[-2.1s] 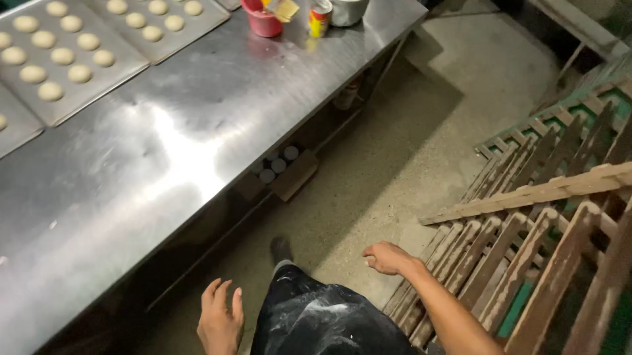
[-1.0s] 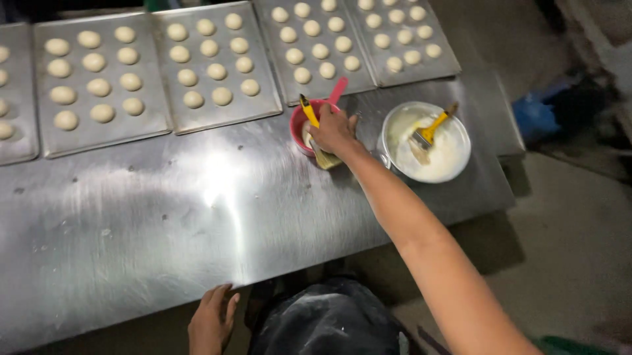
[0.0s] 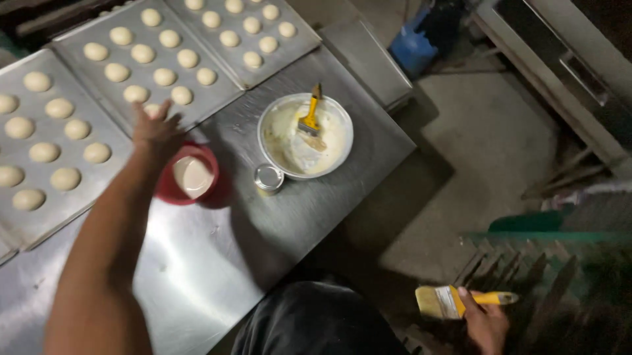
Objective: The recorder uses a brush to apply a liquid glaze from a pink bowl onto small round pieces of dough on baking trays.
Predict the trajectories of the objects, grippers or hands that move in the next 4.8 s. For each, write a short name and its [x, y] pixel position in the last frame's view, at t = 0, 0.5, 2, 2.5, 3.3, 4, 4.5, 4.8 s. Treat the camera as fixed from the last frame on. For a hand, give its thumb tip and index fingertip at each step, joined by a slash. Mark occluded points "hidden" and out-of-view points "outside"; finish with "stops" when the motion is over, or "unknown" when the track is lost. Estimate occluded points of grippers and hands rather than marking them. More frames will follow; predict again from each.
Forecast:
pink plastic bowl with handle: [189, 174] [190, 238] [514, 29] outside outside outside outside outside
yellow-handled brush with pale bristles: [462, 301] [461, 268] hidden outside outside outside outside outside
left hand: [184, 142]/[185, 133] [177, 277]/[174, 274] [516, 53]/[507, 54] [517, 3]/[508, 6] outside outside outside outside
right hand: [460, 289]/[466, 292] [460, 259]/[462, 262] unknown

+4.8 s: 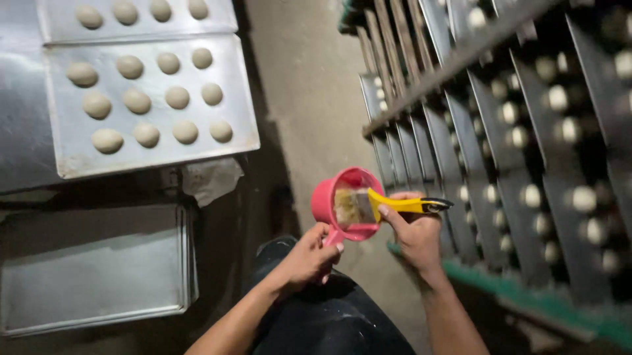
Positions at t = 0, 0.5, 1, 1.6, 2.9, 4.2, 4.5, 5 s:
pink plastic bowl with handle: [348, 204] [331, 78] outside [214, 79] [331, 205] [221, 200] [189, 243] [149, 280]
yellow-handled brush with pale bristles: [383, 205] [361, 48] outside outside [26, 87] [202, 111] [62, 79] [35, 22]
left hand: [342, 247]/[337, 240] [331, 120]/[327, 117] [314, 28]/[307, 30] [264, 80]/[260, 88] [346, 161]/[342, 165] [263, 160]/[259, 163] [232, 212]/[233, 213] [198, 260]/[199, 261]
right hand: [380, 208]/[388, 198] [354, 58]/[364, 43] outside outside [50, 91]/[40, 86] [204, 106]/[194, 110] [61, 80]/[60, 76] [38, 31]/[31, 22]

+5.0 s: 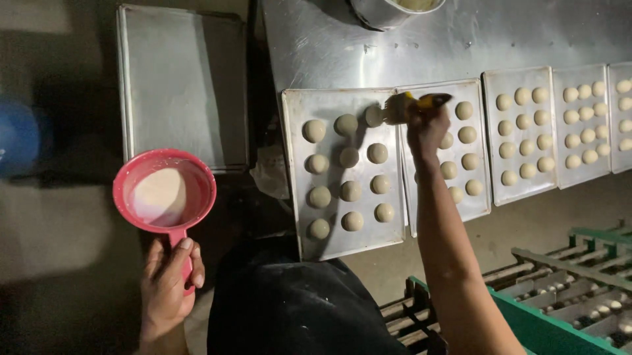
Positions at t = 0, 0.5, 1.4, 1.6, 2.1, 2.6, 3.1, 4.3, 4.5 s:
pink plastic bowl with handle: [165, 191] [170, 181] [184, 195] [197, 185] [198, 180] [214, 173] [230, 166] [390, 230] [413, 243]
yellow-handled brush with pale bristles: [413, 105] [340, 131] [415, 158] [321, 195] [393, 199] [435, 226] [370, 233] [442, 230] [431, 232]
left hand: [185, 242]/[184, 242] [190, 235]/[186, 232] [202, 242]/[199, 239] [210, 235]/[207, 229] [210, 230]/[208, 227] [221, 225]/[218, 223] [233, 220]/[228, 221] [400, 280]/[392, 272] [426, 290]/[416, 279]
right hand: [406, 105]/[412, 101] [347, 148]/[345, 138] [413, 165]/[416, 159] [337, 204]/[333, 199] [399, 208]/[399, 206] [427, 232]/[431, 223] [380, 246]/[378, 236] [441, 238]/[445, 223] [429, 244]/[433, 230]

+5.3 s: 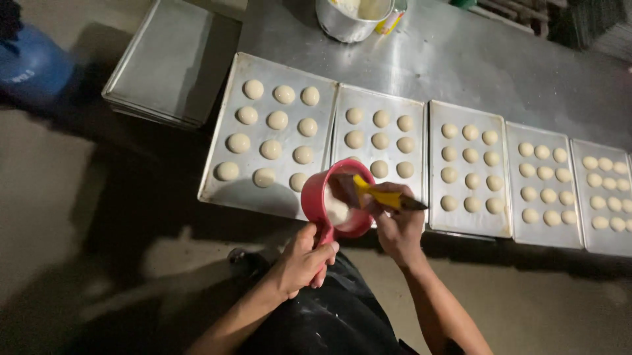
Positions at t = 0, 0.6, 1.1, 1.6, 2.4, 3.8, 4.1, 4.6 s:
pink plastic bowl with handle: [339, 199] [342, 200] [295, 280] [309, 229] [326, 237] [254, 107] [268, 108] [285, 100]
yellow-handled brush with pale bristles: [372, 193] [399, 161] [385, 94] [410, 201] [404, 192] [349, 117] [424, 134] [352, 154]
left hand: [336, 245]/[331, 242] [364, 243]/[360, 240] [336, 304]/[332, 301] [343, 267]/[340, 264] [364, 270]/[361, 267] [261, 149]/[259, 149] [272, 149]/[270, 149] [285, 141]/[284, 142]
right hand: [371, 195]/[377, 185] [399, 156]/[398, 154] [384, 97]/[385, 94] [429, 206]/[417, 201] [421, 196]/[410, 186] [357, 125]/[362, 112] [424, 136]/[428, 130] [359, 162]/[362, 150]

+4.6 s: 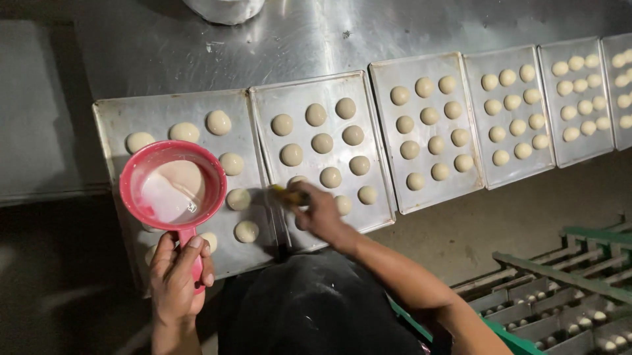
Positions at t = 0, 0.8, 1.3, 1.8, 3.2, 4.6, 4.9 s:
pink plastic bowl with handle: [173, 185] [200, 183] [220, 195] [273, 212] [463, 172] [395, 269] [406, 233]
yellow-handled brush with pale bristles: [286, 196] [314, 228] [360, 211] [408, 187] [503, 161] [457, 95] [495, 180]
left hand: [195, 240]/[194, 239] [218, 237]/[215, 233] [239, 247]/[236, 244] [298, 262]/[291, 254] [464, 214]/[455, 211] [428, 284]/[428, 283] [436, 257]/[433, 255]
right hand: [298, 202]/[297, 188] [323, 238]/[319, 225] [371, 222]/[368, 208] [406, 190]/[408, 183] [499, 173]/[508, 162] [467, 94]/[464, 88] [506, 179]/[501, 177]

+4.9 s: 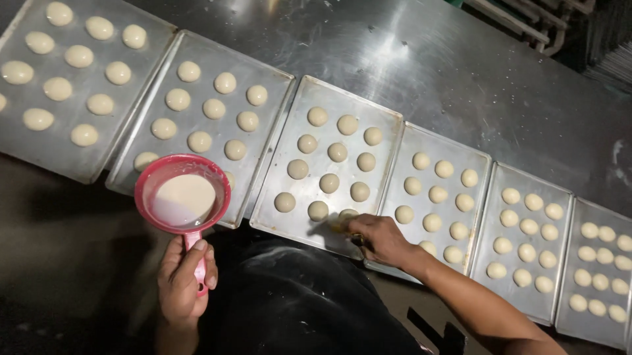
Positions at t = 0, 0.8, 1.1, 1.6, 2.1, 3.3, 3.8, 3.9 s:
pink plastic bowl with handle: [183, 194] [204, 162] [211, 130] [201, 112] [172, 82] [165, 95] [144, 108] [145, 104]
yellow-handled brush with pale bristles: [344, 229] [361, 214] [319, 213] [387, 228] [354, 181] [305, 124] [406, 137] [370, 123]
left hand: [201, 244]/[201, 242] [209, 212]/[210, 208] [205, 178]/[207, 172] [184, 155]/[188, 150] [156, 131]/[161, 125] [157, 146]/[161, 139] [143, 154]/[144, 151] [144, 152]/[145, 149]
right hand: [357, 236]/[351, 228] [368, 223]/[367, 208] [322, 230]/[323, 217] [382, 229]/[387, 226] [356, 184]/[362, 181] [306, 132]/[309, 123] [402, 141]/[410, 135] [371, 130]/[383, 120]

